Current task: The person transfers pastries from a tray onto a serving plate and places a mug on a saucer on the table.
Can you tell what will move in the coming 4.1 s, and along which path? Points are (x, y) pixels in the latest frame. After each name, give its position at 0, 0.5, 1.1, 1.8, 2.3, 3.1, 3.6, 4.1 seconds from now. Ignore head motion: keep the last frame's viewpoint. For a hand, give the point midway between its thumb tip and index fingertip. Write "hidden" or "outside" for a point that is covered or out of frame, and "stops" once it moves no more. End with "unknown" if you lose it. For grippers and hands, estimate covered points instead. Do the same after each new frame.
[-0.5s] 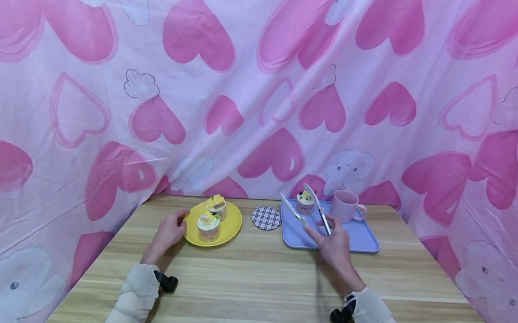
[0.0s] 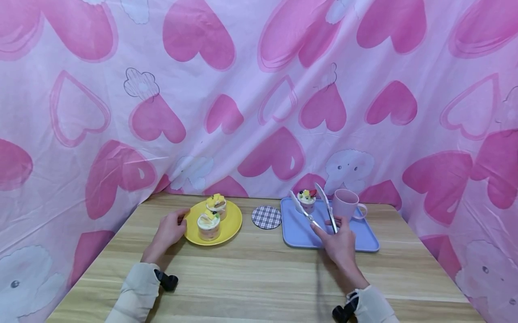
metal tongs with white tips: (321, 218) (323, 219) (321, 220) (320, 220) (320, 220) (314, 219) (307, 220) (303, 221)
strawberry-topped cupcake: (306, 201) (306, 201) (306, 201) (307, 200) (306, 200) (300, 199) (292, 200) (287, 200)
right hand: (324, 223) (327, 226) (328, 229) (327, 230) (327, 230) (320, 228) (314, 229) (309, 229)

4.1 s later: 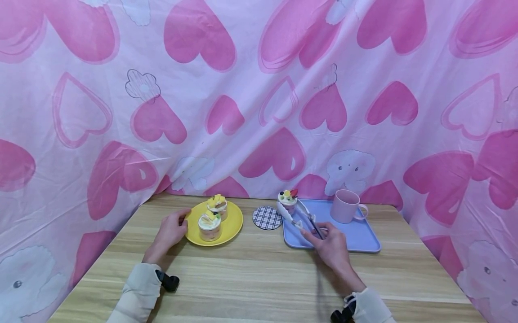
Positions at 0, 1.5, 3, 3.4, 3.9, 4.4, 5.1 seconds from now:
metal tongs with white tips: (303, 222) (281, 229) (264, 235) (263, 234) (255, 234) (251, 234) (249, 237)
strawberry-topped cupcake: (287, 201) (265, 208) (243, 216) (241, 215) (235, 215) (230, 216) (226, 219)
right hand: (310, 230) (290, 238) (269, 244) (268, 244) (262, 243) (257, 244) (255, 245)

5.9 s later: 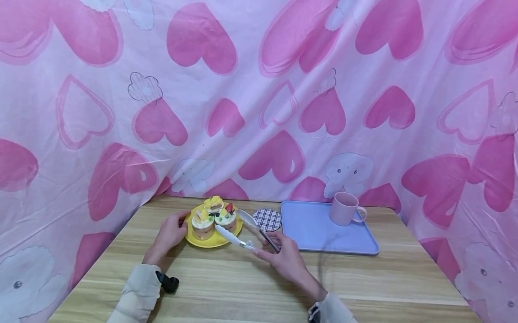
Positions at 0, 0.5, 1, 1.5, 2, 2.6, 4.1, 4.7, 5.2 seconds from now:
metal tongs with white tips: (253, 239) (263, 236) (275, 236) (287, 239) (306, 240) (332, 244) (347, 256) stops
left hand: (186, 218) (186, 219) (186, 219) (187, 219) (187, 219) (186, 219) (186, 219) (183, 213) (194, 200)
right hand: (260, 245) (269, 243) (280, 244) (291, 244) (313, 244) (339, 248) (352, 262) (355, 264) (368, 233)

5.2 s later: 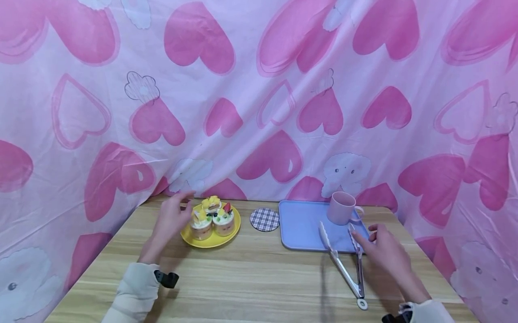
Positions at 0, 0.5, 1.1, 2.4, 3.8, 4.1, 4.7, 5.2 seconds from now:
pink mug: (341, 208) (341, 208) (341, 208) (340, 208) (335, 203) (332, 201) (324, 199) (313, 198)
left hand: (192, 200) (241, 213) (259, 226) (261, 234) stops
right hand: (365, 233) (363, 214) (351, 211) (345, 214) (345, 209) (350, 201) (340, 197) (329, 198)

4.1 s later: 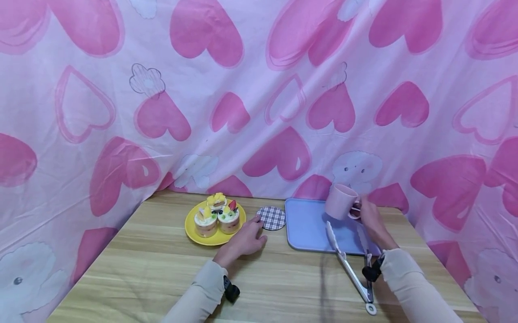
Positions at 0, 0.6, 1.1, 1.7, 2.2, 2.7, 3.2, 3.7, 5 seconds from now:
pink mug: (341, 202) (333, 199) (322, 198) (309, 198) (299, 198) (291, 199) (287, 201) (281, 204) (274, 208)
right hand: (360, 201) (349, 197) (338, 198) (323, 194) (314, 196) (307, 197) (303, 198) (299, 203) (289, 203)

